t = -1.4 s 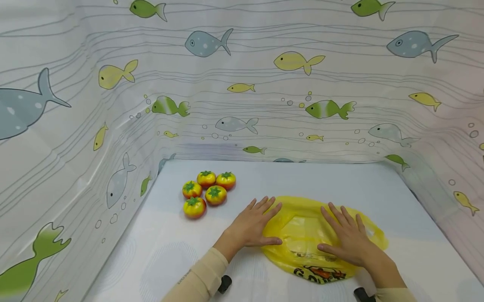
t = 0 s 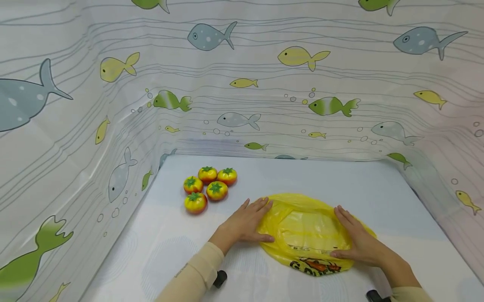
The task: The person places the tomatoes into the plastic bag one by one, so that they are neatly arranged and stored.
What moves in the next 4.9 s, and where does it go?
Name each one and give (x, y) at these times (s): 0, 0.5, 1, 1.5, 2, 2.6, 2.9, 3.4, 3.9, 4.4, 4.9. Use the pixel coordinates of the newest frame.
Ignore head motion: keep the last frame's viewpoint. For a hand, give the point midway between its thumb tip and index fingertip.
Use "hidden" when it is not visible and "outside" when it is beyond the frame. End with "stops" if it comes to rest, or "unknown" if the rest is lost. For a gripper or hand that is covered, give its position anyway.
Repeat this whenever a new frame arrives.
yellow-red tomato: (196, 203) (196, 203) (196, 203) (196, 203) (197, 202) (196, 203) (196, 204) (195, 205) (202, 202) (219, 194) (250, 192)
left hand: (269, 221) (254, 213) (213, 201) (196, 206) (190, 203) (191, 203) (192, 204) (191, 205) (198, 202) (217, 196) (247, 193)

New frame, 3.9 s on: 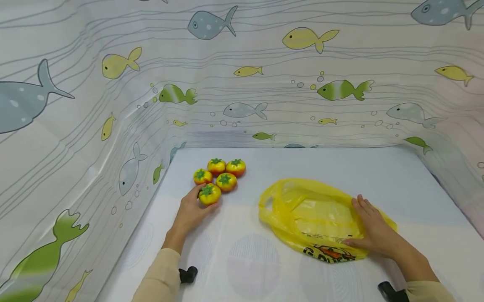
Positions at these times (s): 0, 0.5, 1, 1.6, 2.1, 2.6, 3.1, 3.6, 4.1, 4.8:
yellow-red tomato: (209, 195) (226, 187) (257, 184) (273, 185) (283, 186) (292, 188) (302, 193) (318, 201) (331, 211) (339, 217)
left hand: (206, 195) (225, 188) (255, 185) (271, 186) (280, 187) (289, 189) (300, 194) (314, 202) (328, 212) (336, 220)

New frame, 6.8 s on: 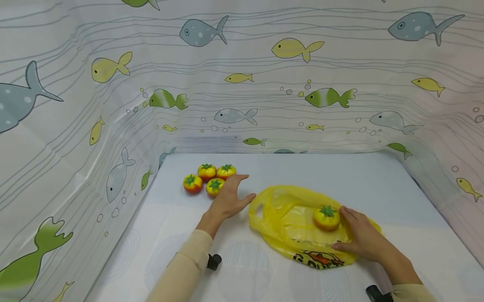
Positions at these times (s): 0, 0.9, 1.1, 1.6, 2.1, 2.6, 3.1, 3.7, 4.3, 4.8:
yellow-red tomato: (193, 184) (193, 184) (193, 184) (193, 184) (193, 184) (193, 184) (191, 184) (191, 184) (191, 181) (199, 174)
left hand: (247, 187) (214, 184) (206, 184) (188, 184) (183, 185) (185, 185) (185, 183) (186, 184) (187, 181) (196, 174)

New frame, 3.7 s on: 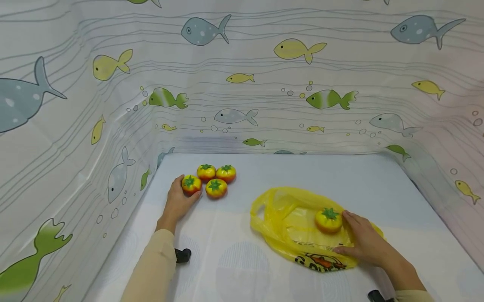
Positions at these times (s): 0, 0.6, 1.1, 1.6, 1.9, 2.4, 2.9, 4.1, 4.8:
yellow-red tomato: (191, 185) (192, 182) (200, 174) (210, 172) (218, 173) (234, 173) (250, 176) (282, 190) (298, 203)
left hand: (186, 184) (187, 181) (196, 174) (206, 171) (214, 172) (230, 173) (248, 176) (279, 191) (296, 204)

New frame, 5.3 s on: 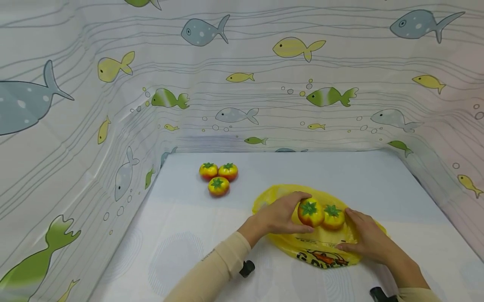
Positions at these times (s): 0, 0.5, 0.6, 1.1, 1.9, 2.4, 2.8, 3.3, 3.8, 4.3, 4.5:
yellow-red tomato: (311, 213) (320, 228) (321, 230) (322, 236) (321, 239) (321, 239) (321, 238) (317, 236) stops
left hand: (309, 214) (318, 230) (319, 232) (319, 238) (319, 241) (318, 241) (318, 241) (312, 234) (262, 198) (218, 185) (211, 186)
right hand: (338, 230) (338, 230) (338, 230) (338, 230) (340, 228) (359, 217) (363, 211) (353, 217) (350, 221) stops

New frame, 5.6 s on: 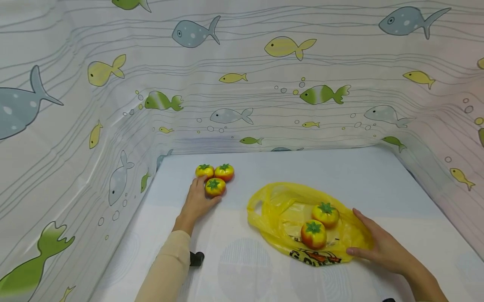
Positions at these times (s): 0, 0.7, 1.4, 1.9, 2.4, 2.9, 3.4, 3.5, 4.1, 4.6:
yellow-red tomato: (216, 187) (214, 187) (231, 176) (253, 179) (277, 187) (290, 196) (298, 204) (299, 205) (300, 211) (299, 212)
left hand: (209, 187) (208, 188) (226, 178) (247, 180) (271, 188) (285, 196) (294, 204) (295, 206) (294, 211) (293, 212)

